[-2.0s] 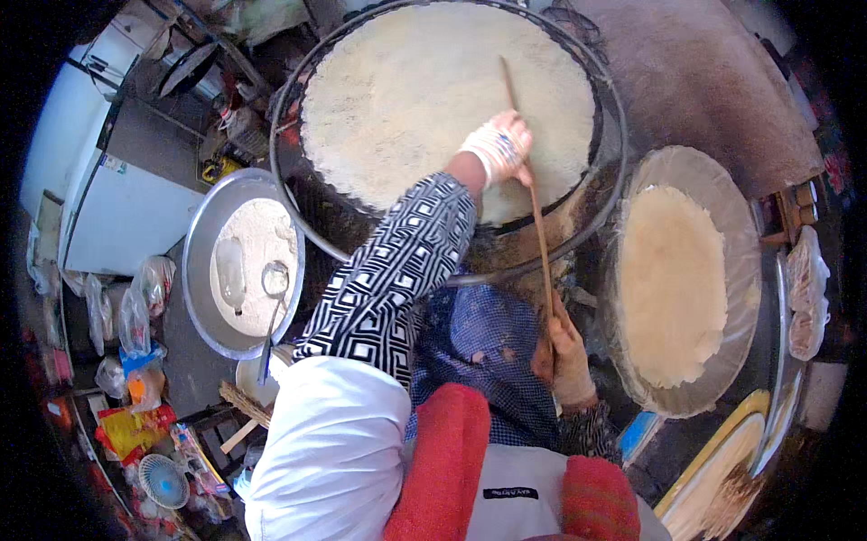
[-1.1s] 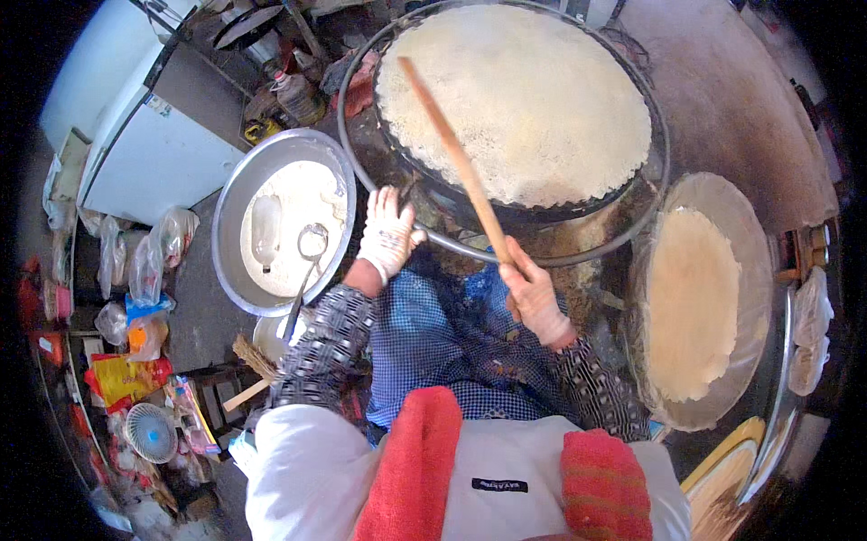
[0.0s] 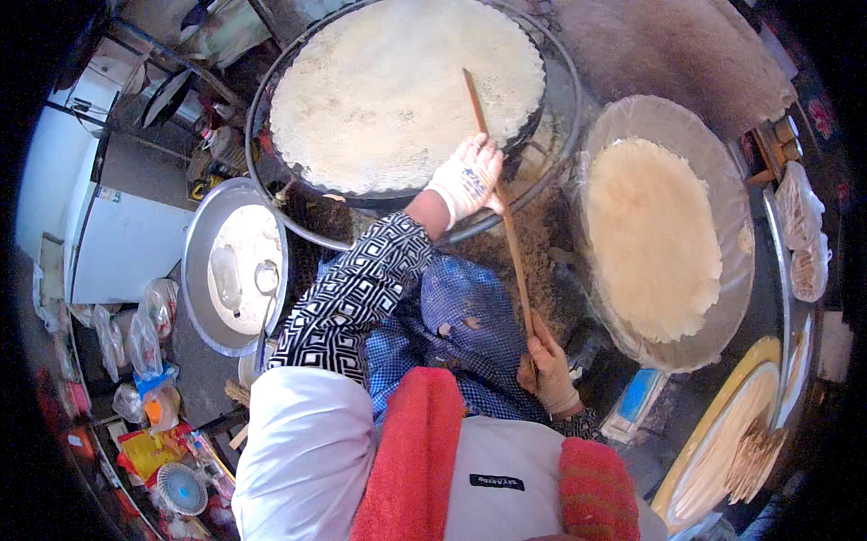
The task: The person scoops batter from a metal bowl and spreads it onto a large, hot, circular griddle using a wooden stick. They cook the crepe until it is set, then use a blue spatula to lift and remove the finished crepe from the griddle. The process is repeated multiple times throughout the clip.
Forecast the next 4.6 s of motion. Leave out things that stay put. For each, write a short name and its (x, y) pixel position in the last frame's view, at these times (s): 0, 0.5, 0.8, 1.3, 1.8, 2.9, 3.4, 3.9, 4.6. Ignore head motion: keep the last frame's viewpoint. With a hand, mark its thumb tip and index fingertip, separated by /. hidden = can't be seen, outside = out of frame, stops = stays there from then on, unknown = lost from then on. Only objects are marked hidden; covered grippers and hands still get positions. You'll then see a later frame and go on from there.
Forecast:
long orange-brown wooden stick: (507, 216) (399, 207) (360, 260) (458, 230) (369, 199) (516, 192) (374, 191) (413, 167) (330, 373)
round rotating griddle with metal ring: (410, 105) (410, 105) (400, 108) (394, 118) (414, 105) (387, 107) (387, 107) (379, 117) (404, 105)
left hand: (494, 209)/(496, 151) (382, 201)/(366, 154) (345, 255)/(311, 208) (441, 246)/(430, 186) (333, 250)/(321, 228) (498, 179)/(500, 130) (341, 171)/(327, 135) (321, 243)/(306, 218) (448, 302)/(446, 291)
right hand: (529, 341)/(530, 316) (458, 307)/(449, 286) (441, 340)/(437, 307) (510, 359)/(511, 331) (423, 287)/(424, 257) (517, 322)/(525, 295) (410, 267)/(409, 245) (501, 251)/(496, 218) (388, 377)/(365, 355)

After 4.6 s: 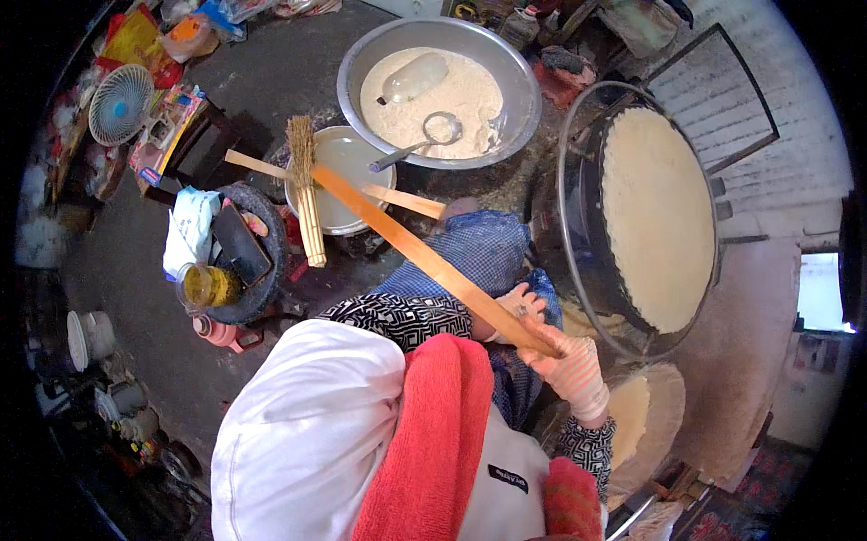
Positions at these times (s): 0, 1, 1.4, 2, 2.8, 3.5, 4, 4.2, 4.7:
long orange-brown wooden stick: (431, 261) hidden hidden (365, 223) stops
blue scraper spatula: hidden (511, 499) (556, 452) (655, 286) (634, 255) (628, 259) (626, 257) (627, 252) (630, 236)
left hand: (531, 333)/(533, 324) (508, 228)/(513, 198) (511, 233)/(517, 202) (512, 236)/(519, 207) (554, 98)/(572, 97) (561, 341)/(560, 332) (501, 248)/(510, 208) stops
right hand: (525, 349)/(528, 317) (491, 475)/(490, 502) (470, 456)/(477, 462) (614, 296)/(622, 280) (620, 279)/(624, 276) (620, 283)/(625, 274) (625, 273)/(628, 266) (625, 272)/(630, 262) (635, 252)/(635, 250)

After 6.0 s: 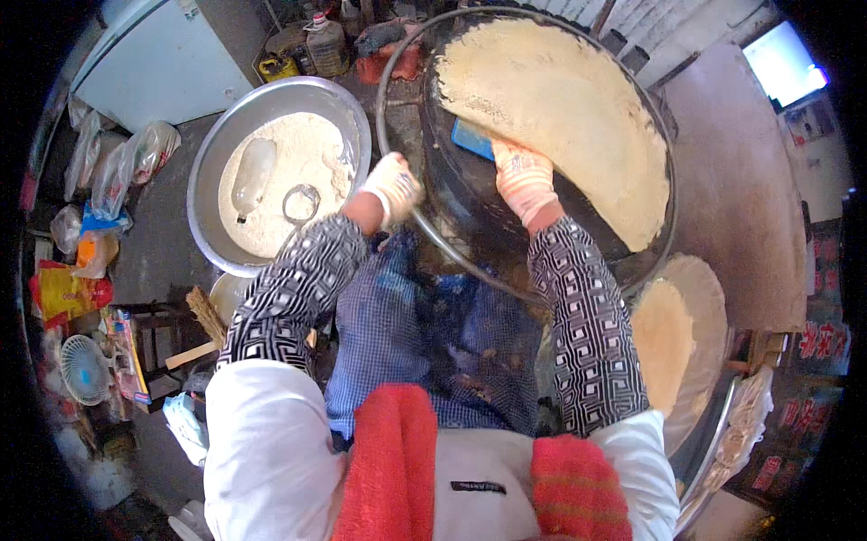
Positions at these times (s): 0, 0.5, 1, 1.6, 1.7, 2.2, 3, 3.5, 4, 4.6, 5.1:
blue scraper spatula: (475, 141) (473, 117) (479, 114) (481, 127) (477, 124) (487, 119) (500, 108) (506, 106) (588, 208) (645, 313) (563, 478)
large thin round crepe: (566, 115) (569, 110) (574, 105) (562, 103) (559, 101) (572, 108) (599, 135) (602, 125) (603, 128) (572, 160) (572, 160)
round rotating griddle with metal ring: (542, 146) (539, 136) (539, 136) (539, 136) (539, 136) (544, 141) (547, 166) stops
left hand: (402, 199)/(397, 199) (495, 374)/(499, 353) (487, 342)/(483, 327) (426, 219)/(427, 208) (382, 153)/(383, 151) (425, 238)/(414, 217) (477, 351)/(471, 332) (478, 355)/(475, 335) (473, 363)/(471, 344) (474, 368)/(474, 353) (466, 350)/(464, 344)
right hand: (504, 157)/(497, 142) (504, 139)/(498, 129) (506, 133)/(502, 126) (507, 146)/(505, 132) (506, 143)/(505, 131) (507, 137)/(510, 134) (520, 127)/(521, 128) (523, 126)/(526, 125) (558, 128)/(562, 118) (637, 330)/(641, 329) (554, 498)/(566, 489)

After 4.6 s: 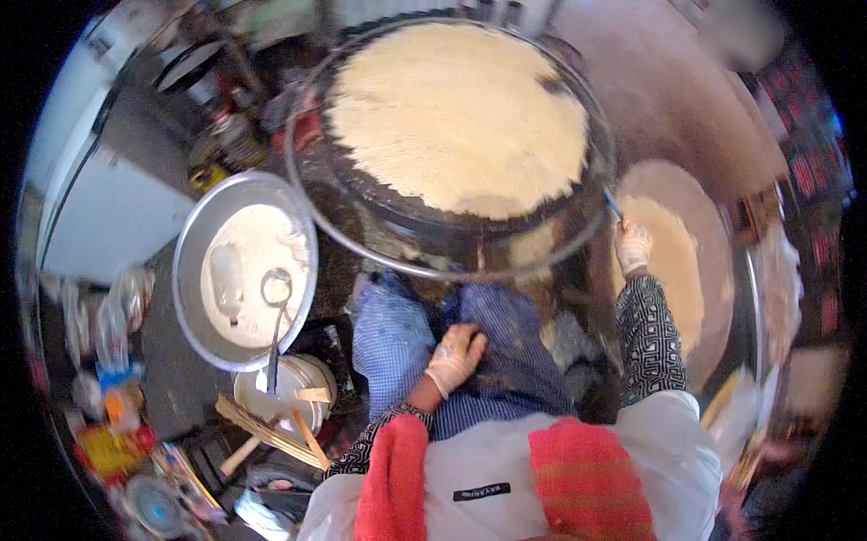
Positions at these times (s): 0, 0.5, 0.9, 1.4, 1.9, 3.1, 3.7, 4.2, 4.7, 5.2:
blue scraper spatula: (612, 206) (648, 401) (650, 407) (641, 405) stops
large thin round crepe: (458, 119) (458, 119) (458, 119) (458, 119) (446, 104) (486, 138) (734, 222) (659, 245) (647, 250) (647, 250)
round rotating griddle with metal ring: (455, 133) (455, 133) (455, 133) (447, 126) (442, 117) (437, 113) (444, 119) (433, 121) (443, 117) (434, 115)
left hand: (478, 340)/(472, 327) (461, 328)/(458, 324) (461, 323)/(457, 318) (392, 253)/(384, 227) (448, 260)/(431, 248) (469, 203)/(457, 165) (378, 251)/(366, 239) (339, 250)/(331, 244) (343, 249)/(337, 241) (562, 366)/(540, 359)
right hand: (613, 224)/(617, 222) (637, 423)/(644, 408) (630, 428)/(644, 418) (592, 333)/(591, 329) (509, 172)/(524, 147) (603, 172)/(597, 170) (758, 133)/(762, 138) (599, 276)/(604, 277) (596, 281)/(599, 287) (512, 254)/(511, 242)

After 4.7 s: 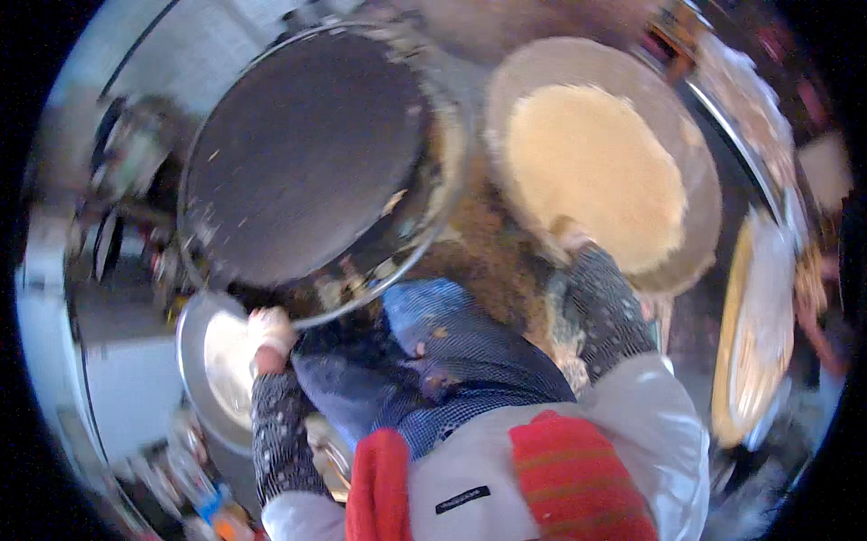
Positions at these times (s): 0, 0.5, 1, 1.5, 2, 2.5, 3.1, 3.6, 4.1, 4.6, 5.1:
long flat wooden spreader stick: (317, 453) (317, 453) (313, 461) (238, 372) (245, 322) (250, 307) (241, 342) (243, 353) (257, 305) (301, 347) (364, 215)
metal ladle with blue handle: (275, 406) (275, 406) (275, 406) (275, 406) (275, 391) (245, 359) (262, 368) (280, 436) (244, 437) (272, 422) (267, 433)
left hand: (290, 337)/(283, 332) (497, 381)/(481, 374) (392, 473)/(393, 466) (284, 480)/(304, 467) (293, 415)/(296, 412) (261, 396)/(246, 379) (284, 389)/(283, 381) (306, 455)/(301, 451) (262, 464)/(268, 465) (293, 449)/(290, 447) (292, 461)/(289, 459)
right hand: (547, 228)/(555, 231) (415, 278)/(407, 268) (313, 441)/(310, 435) (352, 386)/(349, 368) (334, 400)/(335, 394) (332, 396)/(334, 388) (325, 406)/(325, 399) (320, 390)/(320, 392) (350, 378)/(349, 370) (382, 393)/(382, 391) (404, 285)/(408, 289)

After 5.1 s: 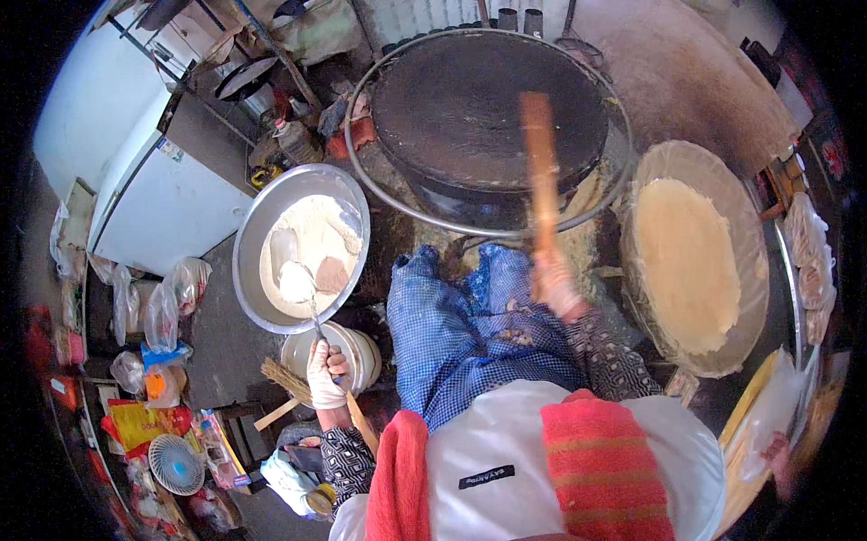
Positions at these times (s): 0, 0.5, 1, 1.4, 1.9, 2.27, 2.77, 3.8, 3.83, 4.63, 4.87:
long flat wooden spreader stick: (542, 183) (542, 121) (558, 128) (560, 132) (492, 155) (495, 147) (517, 143) (531, 146) (544, 141) (547, 136) (557, 141)
metal ladle with blue handle: (312, 308) (340, 227) (463, 165) (466, 158) (315, 259) (322, 290) (326, 311) stops
round rotating griddle with metal ring: (489, 115) (489, 115) (489, 115) (489, 115) (489, 115) (489, 115) (482, 122) (485, 127) (487, 129) (489, 138) (486, 129)
left hand: (321, 347)/(318, 343) (346, 290)/(335, 267) (394, 220)/(417, 195) (407, 223)/(421, 195) (338, 311)/(318, 292) (365, 310)/(342, 288) (494, 245)/(487, 222) (482, 241)/(476, 222) (480, 241)/(474, 222) (449, 235)/(442, 216) (444, 235)/(429, 214)
right hand: (536, 253)/(534, 258) (529, 208)/(533, 212) (550, 202)/(561, 205) (555, 201)/(564, 205) (550, 231)/(554, 231) (530, 201)/(537, 214) (557, 195)/(568, 197) (579, 199)/(592, 201) (581, 197)/(594, 200) (591, 196)/(602, 198) (588, 194)/(598, 199)

